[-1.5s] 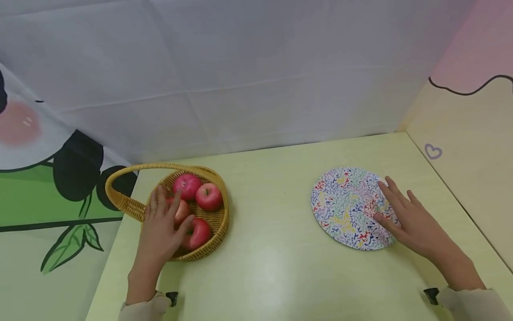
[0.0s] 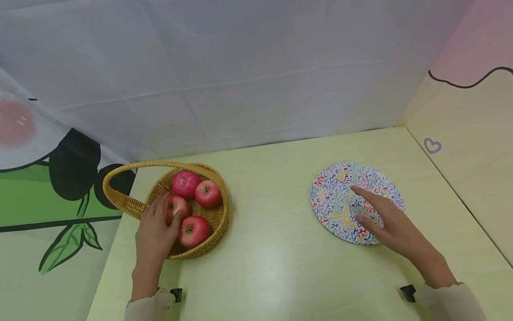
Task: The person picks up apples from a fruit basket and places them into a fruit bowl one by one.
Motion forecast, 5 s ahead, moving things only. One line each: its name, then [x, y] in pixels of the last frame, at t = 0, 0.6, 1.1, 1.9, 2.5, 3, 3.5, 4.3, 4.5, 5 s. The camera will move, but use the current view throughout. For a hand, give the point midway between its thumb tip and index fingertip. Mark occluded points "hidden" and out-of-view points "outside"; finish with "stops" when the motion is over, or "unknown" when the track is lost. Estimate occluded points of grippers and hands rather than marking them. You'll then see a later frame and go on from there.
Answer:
left hand: [169, 202] [165, 207] [159, 210] [147, 216] [142, 221] [140, 228] stops
right hand: [346, 203] [327, 207] [307, 208] [278, 211] [266, 211] [258, 213] [244, 212] [214, 224] [205, 225] [188, 228]

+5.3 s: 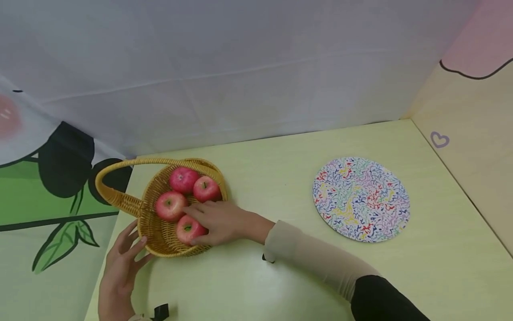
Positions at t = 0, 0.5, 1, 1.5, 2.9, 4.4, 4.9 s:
red apple: [192, 229] [189, 230] [189, 231] [189, 231] [184, 224] [202, 222] [210, 224]
right hand: [180, 225] [178, 229] [179, 233] [179, 233] [172, 226] [192, 222] [200, 226]

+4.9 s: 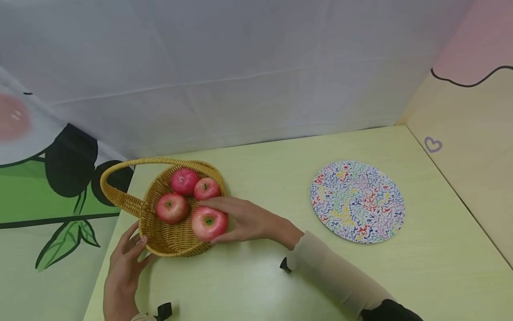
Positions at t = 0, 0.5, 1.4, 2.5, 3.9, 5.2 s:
red apple: [210, 223] [221, 220] [244, 208] [271, 194] [305, 181] [341, 174]
right hand: [201, 225] [211, 221] [235, 209] [262, 192] [297, 178] [332, 169]

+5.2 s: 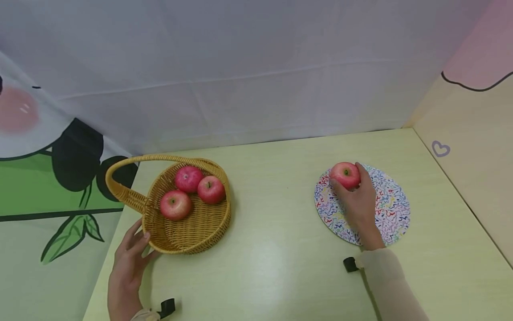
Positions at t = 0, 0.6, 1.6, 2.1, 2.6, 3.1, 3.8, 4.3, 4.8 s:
red apple: [345, 177] [360, 175] [370, 177] stops
right hand: [337, 171] [351, 170] [363, 171] [363, 171] [363, 169] [366, 163] [363, 157] [346, 161] [325, 172]

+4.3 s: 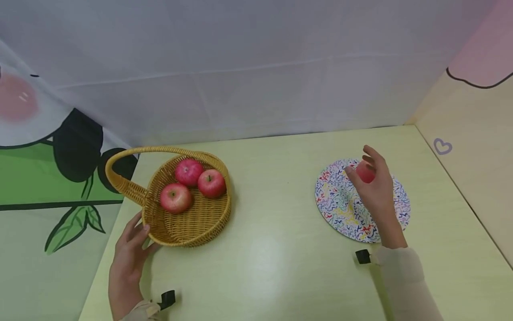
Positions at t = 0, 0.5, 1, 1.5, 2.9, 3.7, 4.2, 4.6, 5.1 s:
right hand: [347, 158] [326, 168] [304, 177] [285, 184] [249, 198] [228, 208] [213, 210] [202, 208] [187, 206]

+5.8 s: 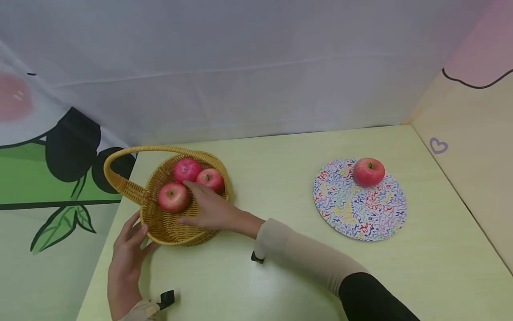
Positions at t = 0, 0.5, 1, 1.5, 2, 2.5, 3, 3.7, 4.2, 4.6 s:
right hand: [174, 200] [168, 201] [165, 198] [165, 196] [164, 194] [162, 196] [163, 196] [164, 197] [165, 194] [169, 192]

